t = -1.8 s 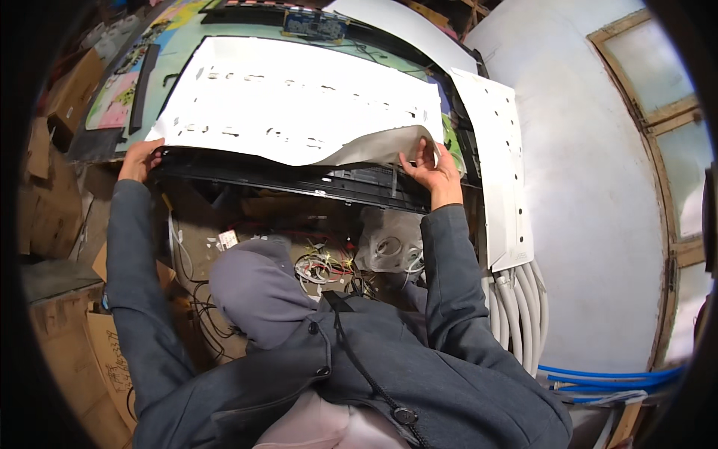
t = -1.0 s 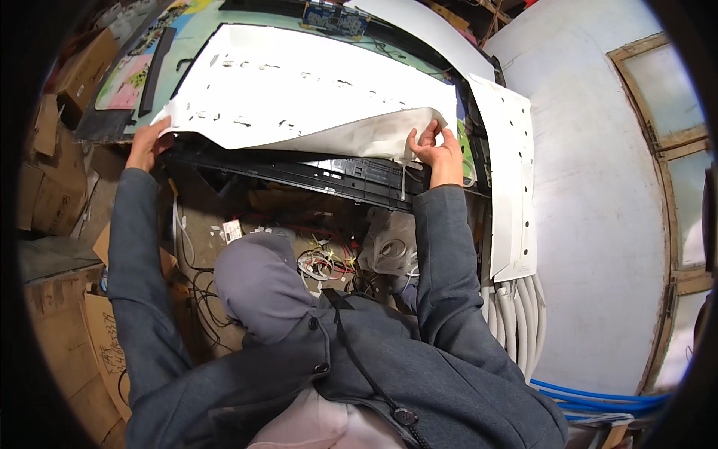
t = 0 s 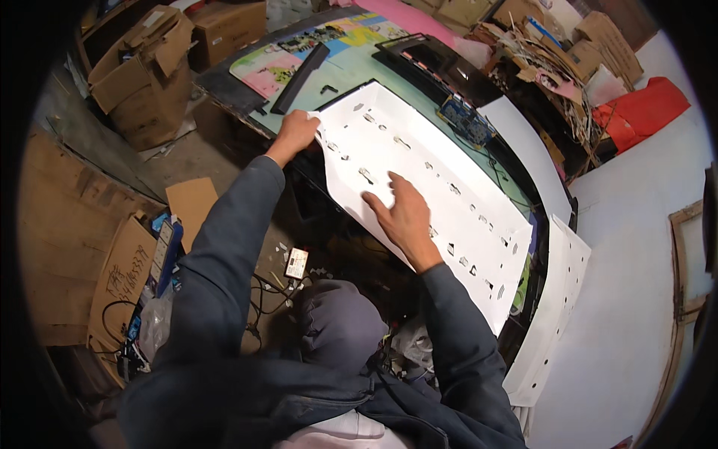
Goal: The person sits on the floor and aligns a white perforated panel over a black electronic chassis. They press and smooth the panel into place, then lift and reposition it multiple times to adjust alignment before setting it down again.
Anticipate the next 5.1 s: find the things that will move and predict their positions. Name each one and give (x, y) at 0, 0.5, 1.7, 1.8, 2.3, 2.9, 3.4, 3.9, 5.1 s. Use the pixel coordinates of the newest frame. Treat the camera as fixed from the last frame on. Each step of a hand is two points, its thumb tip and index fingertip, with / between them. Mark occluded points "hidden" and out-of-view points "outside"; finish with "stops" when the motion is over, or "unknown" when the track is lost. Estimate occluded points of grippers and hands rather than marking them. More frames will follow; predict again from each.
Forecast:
white perforated reflector sheet: (421, 196) (423, 184) (425, 190) (425, 190) (420, 182) (425, 185) (425, 184) (439, 188) (444, 220)
left hand: (314, 120)/(311, 128) (334, 113)/(333, 121) (302, 150)/(312, 132) (303, 151)/(312, 133) (300, 152)/(311, 133) (300, 151)/(310, 133) (299, 152)/(309, 134) (377, 158)/(380, 142) (419, 153)/(413, 152)
right hand: (369, 196)/(394, 175) (353, 147)/(358, 149) (405, 135)/(407, 138) (408, 136)/(410, 139) (423, 149)/(422, 149) (438, 171)/(435, 171) (442, 190)/(437, 192) (379, 213)/(383, 192) (500, 286)/(507, 288)

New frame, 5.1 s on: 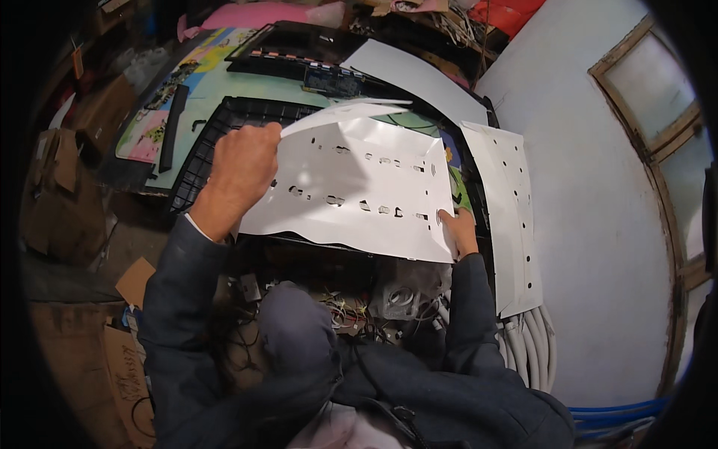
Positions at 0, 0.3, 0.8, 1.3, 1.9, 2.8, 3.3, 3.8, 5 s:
white perforated reflector sheet: (342, 182) (346, 186) (353, 186) (351, 188) (370, 173) (371, 190) (376, 203) (385, 219) (433, 247)
left hand: (270, 139)/(264, 142) (286, 145)/(282, 146) (301, 131)/(300, 132) (323, 130)/(323, 129) (408, 221)/(404, 214) (433, 249)/(429, 229) (453, 256)/(450, 231) (469, 271)/(468, 243) (458, 157)/(471, 144)
right hand: (442, 212)/(452, 210) (435, 214)/(439, 216) (435, 214)/(438, 215) (434, 213)/(438, 211) (435, 212)/(440, 214) (439, 214)/(444, 218) (453, 220)/(454, 219) (439, 244)/(435, 241) (436, 213)/(441, 216)

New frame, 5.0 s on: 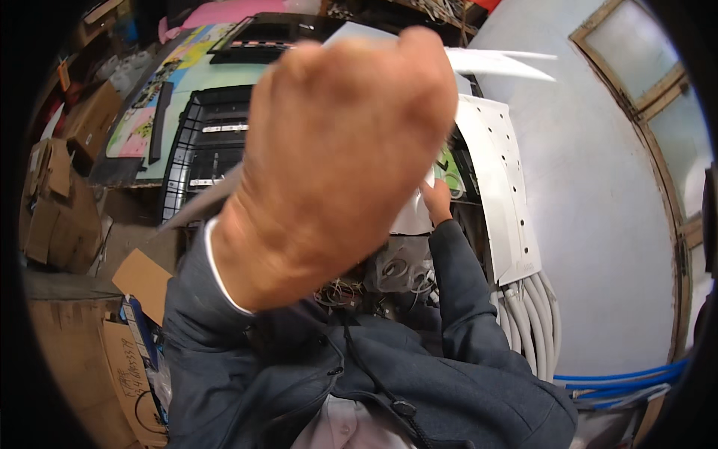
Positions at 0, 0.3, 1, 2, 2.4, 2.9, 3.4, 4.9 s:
white perforated reflector sheet: (415, 208) (364, 160) (395, 173) (361, 122) (363, 106) (330, 86) (340, 84) (337, 86)
left hand: (398, 72)/(411, 60) (403, 17)/(394, 31) (440, 78)/(424, 83) (419, 31)/(406, 21) outside outside outside outside
right hand: (420, 181)/(426, 185) (415, 181)/(422, 185) (414, 181)/(421, 182) (408, 178)/(413, 181) (408, 166)/(415, 173) (419, 139)/(406, 142) (411, 145)/(407, 154) (403, 145)/(401, 155)

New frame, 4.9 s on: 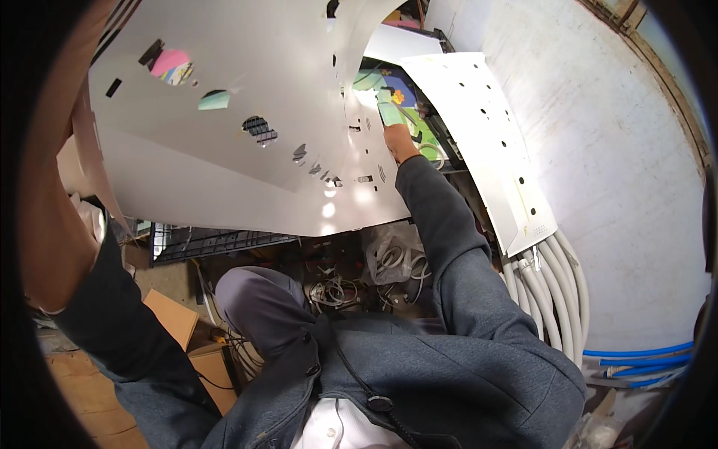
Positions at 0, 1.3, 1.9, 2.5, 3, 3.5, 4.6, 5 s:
white perforated reflector sheet: (258, 101) (257, 97) (245, 148) (242, 156) (249, 164) (252, 170) stops
right hand: (379, 126)/(380, 137) (386, 116)/(388, 128) (379, 135)/(386, 127) (378, 130)/(386, 132) (380, 125)/(388, 128) (380, 122)/(390, 114) stops

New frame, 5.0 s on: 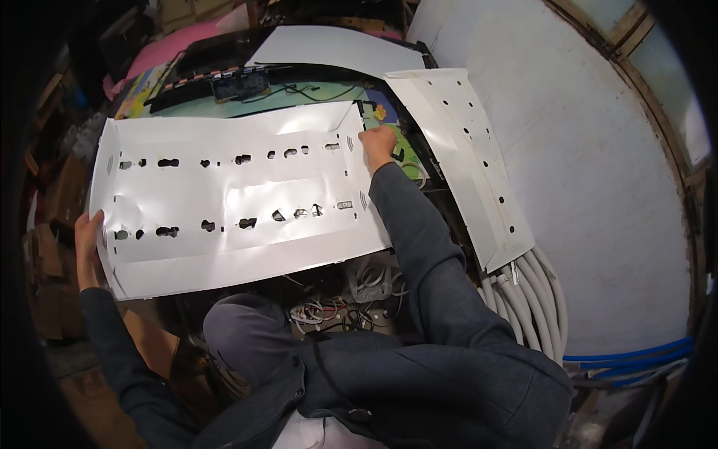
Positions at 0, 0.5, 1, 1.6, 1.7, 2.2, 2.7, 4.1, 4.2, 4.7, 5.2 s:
black TV chassis: (360, 112) (360, 112) (360, 112) (360, 112) (360, 112) (360, 112) (373, 164) (231, 119) (232, 119) (237, 117) (229, 120)
left hand: (100, 210)/(104, 207) (103, 214)/(107, 211) (107, 213)/(111, 209) (109, 217)/(112, 210) (110, 217)/(113, 211) (108, 219)/(111, 212) (114, 207)/(117, 202) (138, 222)/(136, 215) (138, 224)/(134, 215) (139, 225)/(138, 220) (137, 231)/(136, 227)
right hand: (360, 135)/(368, 134) (360, 135)/(359, 123) (342, 144)/(356, 122) (343, 146)/(355, 115) (348, 149)/(360, 117) (383, 190)/(385, 181) (391, 217)/(392, 215) (393, 216)/(397, 206) (392, 215)/(397, 206) (391, 219)/(396, 208) (371, 158)/(376, 150)

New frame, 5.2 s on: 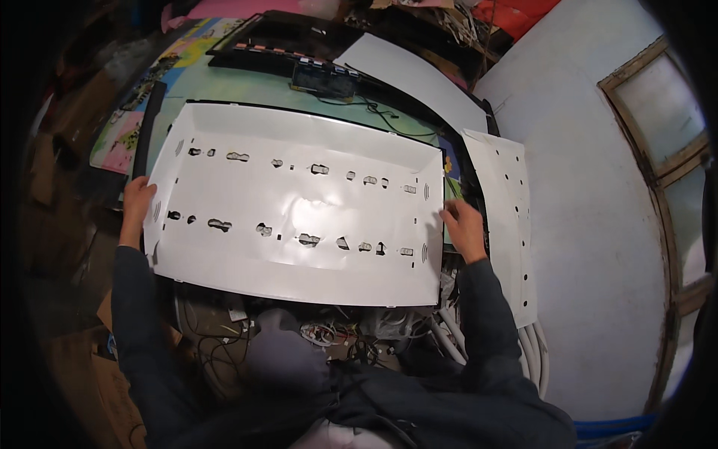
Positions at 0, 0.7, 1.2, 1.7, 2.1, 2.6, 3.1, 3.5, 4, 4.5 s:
white perforated reflector sheet: (297, 202) (290, 198) (284, 195) (286, 196) (288, 195) (286, 193) (285, 197) (294, 195) (278, 200) (276, 198)
black TV chassis: (314, 114) (291, 111) (282, 114) (274, 111) (268, 113) (257, 111) (258, 119) (286, 110) (275, 122) (280, 123)
left hand: (153, 187)/(153, 181) (164, 188)/(157, 189) (162, 183)/(156, 186) (155, 191)/(152, 189) (153, 214)/(154, 206) (145, 225)/(147, 223) (148, 224)/(151, 228) (141, 225)/(142, 232) (149, 245)/(146, 231) (148, 254)/(151, 245)
right hand: (443, 212)/(448, 205) (405, 138)/(407, 136) (405, 136)/(404, 134) (405, 136)/(405, 134) (410, 136)/(408, 133) (411, 134)/(409, 132) (413, 143)/(410, 139) (411, 140)/(408, 136) (405, 136)/(407, 131) (314, 278)/(298, 254)

